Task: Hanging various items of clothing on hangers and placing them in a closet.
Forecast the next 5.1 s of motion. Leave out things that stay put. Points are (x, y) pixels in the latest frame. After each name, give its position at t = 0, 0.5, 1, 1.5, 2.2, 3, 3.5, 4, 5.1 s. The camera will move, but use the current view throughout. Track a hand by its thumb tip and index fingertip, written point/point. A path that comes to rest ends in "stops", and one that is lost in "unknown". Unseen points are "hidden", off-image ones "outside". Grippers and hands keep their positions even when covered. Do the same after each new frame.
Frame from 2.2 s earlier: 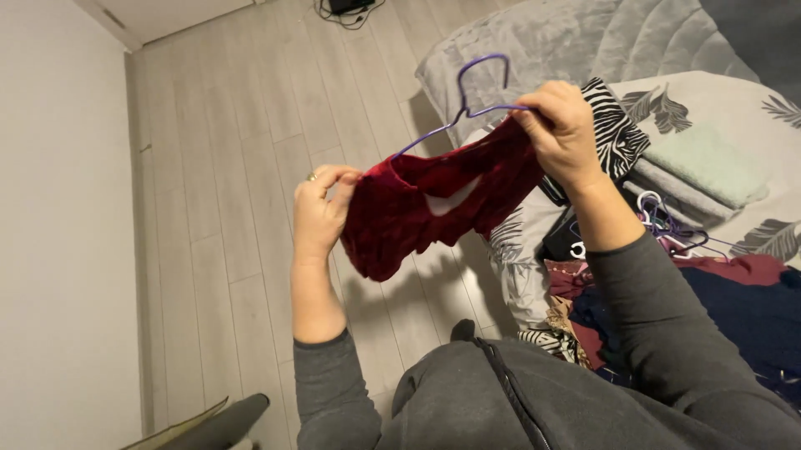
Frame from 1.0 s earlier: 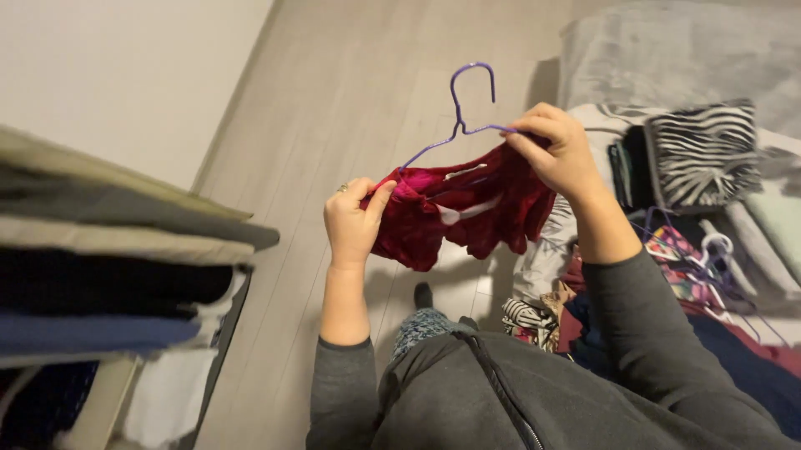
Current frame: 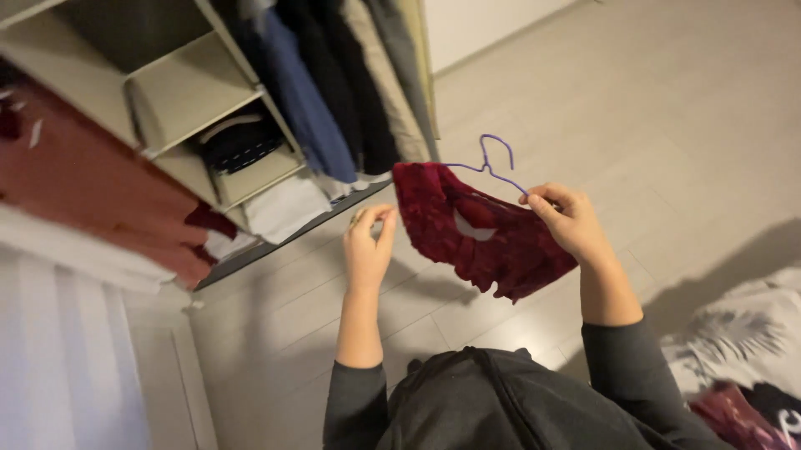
red velvet top: (476, 240) (426, 227) (358, 234) (287, 236) (213, 218) (175, 191) (182, 193) stops
purple wire hanger: (486, 167) (384, 160) (263, 162) (135, 139) (31, 121) (9, 99) (8, 102) hidden hidden
left hand: (393, 213)/(391, 210) (255, 282)/(260, 281) (161, 315)/(168, 315) (80, 244)/(90, 247) (1, 212)/(14, 214) outside outside (18, 158)/(30, 160) (305, 199)/(308, 196)
right hand: (527, 197)/(522, 197) (412, 204)/(405, 202) (284, 195)/(276, 189) (155, 173)/(147, 164) (36, 147)/(34, 143) outside (32, 141)/(30, 132) (96, 145)/(104, 140) (415, 266)/(421, 263)

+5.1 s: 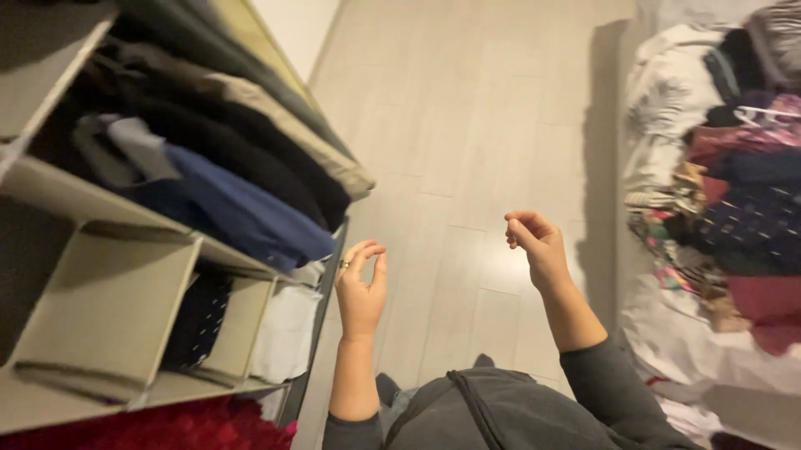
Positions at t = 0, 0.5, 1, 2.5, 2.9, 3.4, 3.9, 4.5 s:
navy sheer blouse: (757, 169) (757, 169) (757, 169) outside outside outside outside outside
left hand: (382, 256)/(383, 251) (540, 215)/(545, 208) (653, 134)/(658, 127) outside outside outside outside outside
right hand: (511, 221)/(508, 216) (663, 252)/(663, 246) (772, 221)/(778, 217) outside outside outside outside outside

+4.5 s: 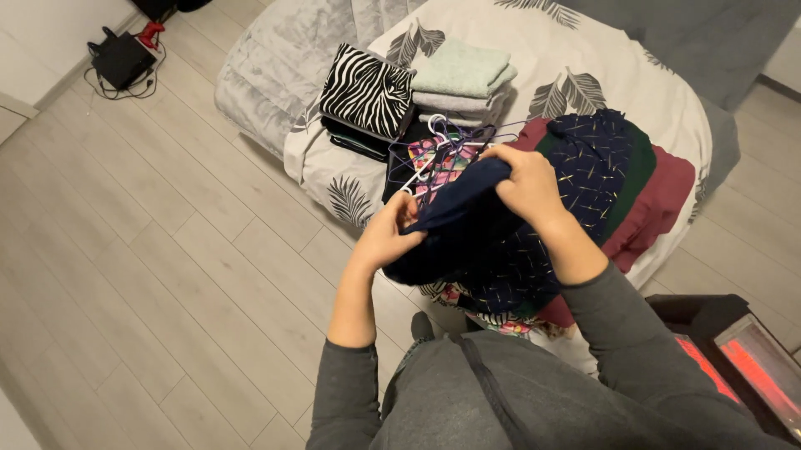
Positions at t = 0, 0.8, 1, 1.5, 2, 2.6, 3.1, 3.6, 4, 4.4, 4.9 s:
navy sheer blouse: (457, 225) (400, 249) (377, 247) (355, 219) (371, 219) (370, 221) (373, 223) (379, 218) (375, 218) (384, 228) (376, 226)
purple wire hanger: hidden hidden (478, 150) (478, 150) (477, 133) (505, 106) (414, 169) (423, 126) (418, 135) (407, 141) (389, 142)
left hand: (422, 237)/(415, 215) (356, 242)/(351, 236) (351, 240)/(340, 224) (350, 233)/(349, 240) (356, 228)/(355, 225) (341, 197)/(341, 179) (364, 192)/(368, 165) (310, 211)/(308, 201) (317, 171)/(314, 159) (359, 176)/(353, 164) (334, 192)/(326, 181)
right hand: (503, 181)/(482, 159) (459, 215)/(462, 204) (474, 172)/(474, 170) (477, 150)/(472, 137) (468, 132)/(470, 131) (490, 105)/(490, 109) (394, 202)/(388, 187) (412, 151)/(425, 149) (406, 158)/(418, 156) (391, 165)/(413, 164) (424, 173)/(420, 161)

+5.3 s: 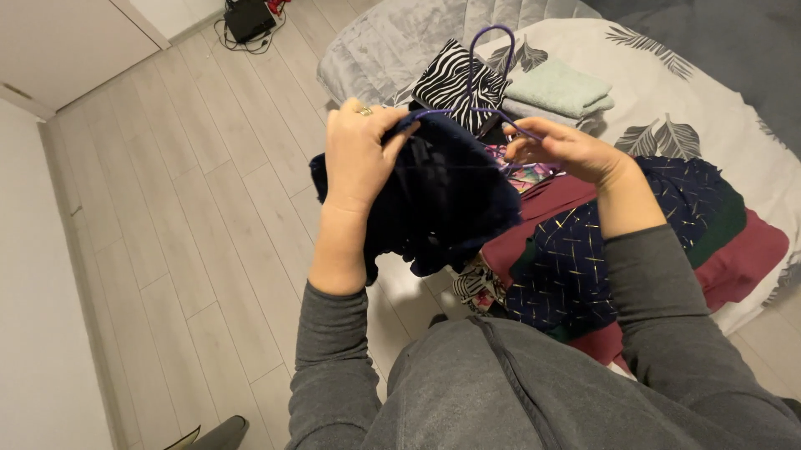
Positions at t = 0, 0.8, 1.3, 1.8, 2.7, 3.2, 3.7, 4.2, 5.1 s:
navy sheer blouse: (432, 194) (406, 215) (407, 198) (408, 184) (416, 166) (385, 210) (328, 260) (294, 398) outside
purple wire hanger: (473, 105) (419, 140) (381, 105) (393, 107) (450, 69) (346, 148) (257, 235) (240, 369) outside
left hand: (415, 127)/(410, 121) (369, 157)/(359, 160) (355, 140)/(345, 145) (362, 141)/(357, 136) (322, 168)/(307, 187) (333, 202)/(322, 221) (256, 296)/(255, 322) (253, 422)/outside outside
right hand: (540, 140)/(504, 128) (493, 153)/(483, 141) (476, 167)/(479, 158) (452, 120)/(450, 111) (495, 92)/(500, 94) (409, 133)/(410, 129) (399, 152)/(396, 152) (297, 292)/(269, 272) outside

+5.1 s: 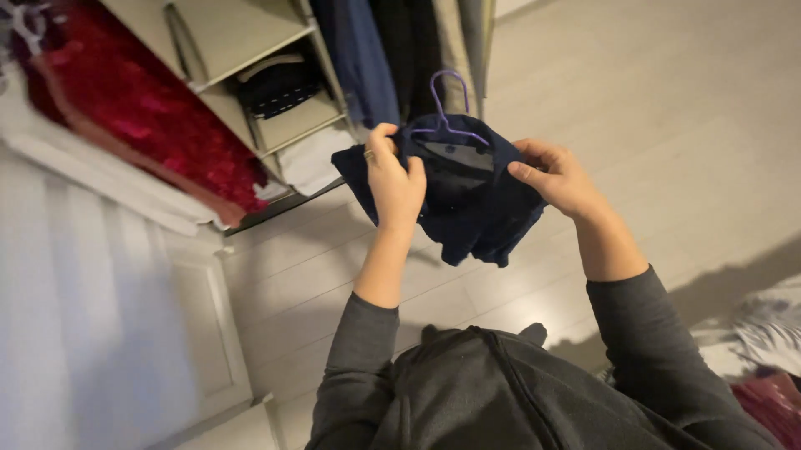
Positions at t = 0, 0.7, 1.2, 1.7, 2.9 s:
navy sheer blouse: (463, 194) (285, 200) (232, 189) (157, 129) (42, 100)
purple wire hanger: (443, 122) (244, 118) (139, 88) (69, 30) (29, 12)
left hand: (406, 162)/(392, 131) (246, 235)/(241, 229) (163, 227)/(158, 221) (119, 173)/(112, 168) (16, 135)/(11, 128)
right hand: (500, 167)/(496, 157) (309, 165)/(304, 160) (218, 150)/(210, 137) (138, 99)/(134, 88) (70, 75)/(74, 57)

